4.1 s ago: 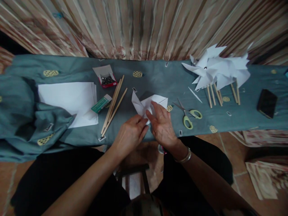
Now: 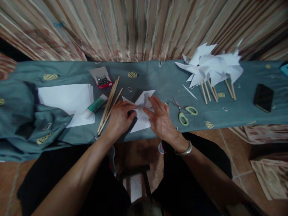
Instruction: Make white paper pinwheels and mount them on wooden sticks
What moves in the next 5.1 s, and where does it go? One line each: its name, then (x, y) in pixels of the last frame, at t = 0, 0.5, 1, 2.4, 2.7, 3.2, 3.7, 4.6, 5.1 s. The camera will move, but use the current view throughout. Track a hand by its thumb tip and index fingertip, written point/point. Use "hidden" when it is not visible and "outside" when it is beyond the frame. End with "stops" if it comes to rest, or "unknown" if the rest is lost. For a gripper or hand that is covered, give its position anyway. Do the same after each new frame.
left hand: (134, 111)/(138, 108) (149, 127)/(146, 125) (148, 127)/(147, 125) (140, 120)/(143, 115) (140, 119)/(143, 114) (140, 119)/(142, 115) (142, 119)/(146, 115) (136, 117)/(146, 109) (135, 117)/(146, 106)
right hand: (149, 116)/(142, 110) (145, 114)/(141, 112) (159, 109)/(150, 103) (149, 111)/(147, 109) (149, 111)/(145, 110) (149, 113)/(141, 110) (151, 113)/(142, 110) (168, 121)/(163, 115) (167, 123)/(161, 118)

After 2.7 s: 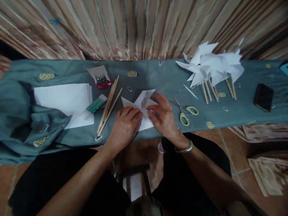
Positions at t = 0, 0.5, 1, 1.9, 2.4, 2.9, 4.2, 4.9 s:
left hand: (141, 120)/(144, 115) (140, 120)/(143, 115) (143, 120)/(146, 116) (137, 118)/(147, 109) (136, 118)/(146, 106) (135, 118)/(146, 106) (136, 117)/(146, 104) (135, 116)/(144, 106)
right hand: (150, 112)/(146, 110) (149, 113)/(141, 111) (151, 113)/(143, 111) (169, 121)/(164, 115) (168, 124)/(162, 118) (165, 118)/(159, 117) (145, 110)/(143, 110) (143, 109)/(143, 106)

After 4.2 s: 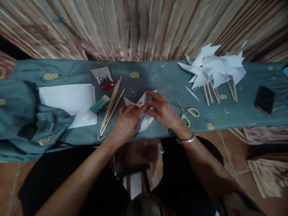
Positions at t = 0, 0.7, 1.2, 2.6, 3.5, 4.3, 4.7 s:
left hand: (138, 118)/(148, 105) (137, 117)/(146, 107) (137, 118)/(147, 110) stops
right hand: (147, 111)/(145, 111) (145, 109)/(145, 107) (147, 109)/(146, 105) (154, 120)/(149, 117) (162, 110)/(157, 103) (148, 106)/(154, 91) (149, 108)/(154, 92)

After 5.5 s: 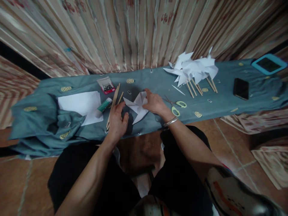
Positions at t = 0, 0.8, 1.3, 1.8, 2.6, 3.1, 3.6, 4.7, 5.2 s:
white folded paper pinwheel: (138, 106) (139, 105) (140, 103) (141, 102) (143, 106) (143, 105) (136, 108) (102, 100) (105, 97)
left hand: (127, 113)/(126, 103) (139, 108)/(127, 92) (140, 106)/(128, 89) (142, 104)/(129, 87) unknown
right hand: (146, 105)/(145, 90) (145, 105)/(145, 91) (146, 104)/(147, 90) (147, 103)/(149, 87) (145, 108)/(150, 90) (145, 105)/(149, 89) (140, 110)/(142, 92) (162, 99)/(160, 97) (152, 111)/(151, 110)

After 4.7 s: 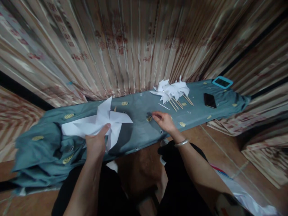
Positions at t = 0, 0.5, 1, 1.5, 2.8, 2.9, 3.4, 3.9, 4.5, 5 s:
white folded paper pinwheel: (106, 123) (110, 120) (82, 118) (68, 126) (66, 125) (64, 124) (61, 125) (62, 125) (65, 123) (69, 122)
left hand: (110, 123)/(105, 122) (116, 120)/(110, 119) (89, 119)/(80, 116) (73, 125)/(64, 124) (70, 124)/(64, 125) (69, 124)/(62, 125) (65, 125)/(59, 126) (65, 124)/(59, 125) (70, 122)/(64, 124) (72, 121)/(67, 124)
right hand: (153, 116)/(150, 114) (146, 127)/(145, 126) (146, 126)/(146, 126) (131, 125)/(130, 125) (114, 115)/(112, 117) (112, 112)/(110, 113) (107, 112)/(107, 111) (107, 112)/(108, 111) (109, 110)/(109, 111) (111, 109)/(111, 111)

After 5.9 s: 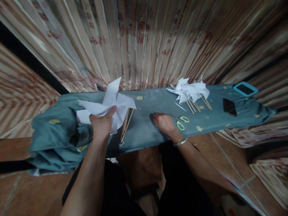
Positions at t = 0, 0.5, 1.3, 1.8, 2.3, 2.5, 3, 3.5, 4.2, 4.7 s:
white folded paper pinwheel: (113, 106) (131, 104) (139, 108) (143, 108) (145, 108) (146, 108) (146, 108) (164, 114) (169, 115) (170, 117)
left hand: (117, 106)/(112, 106) (134, 103)/(129, 103) (143, 108)/(138, 107) (147, 108)/(141, 108) (148, 108)/(142, 108) (149, 108)/(143, 109) (149, 108)/(143, 109) (167, 115)/(161, 114) (172, 117)/(166, 115) (172, 118)/(166, 117)
right hand: (155, 119)/(154, 120) (161, 117)/(157, 116) (158, 123)/(156, 124) (161, 124)/(159, 126) (160, 126)/(158, 126) (159, 125)/(157, 124) (162, 125)/(162, 127) (171, 120)/(170, 120) (174, 118)/(174, 119) (177, 119)/(175, 120)

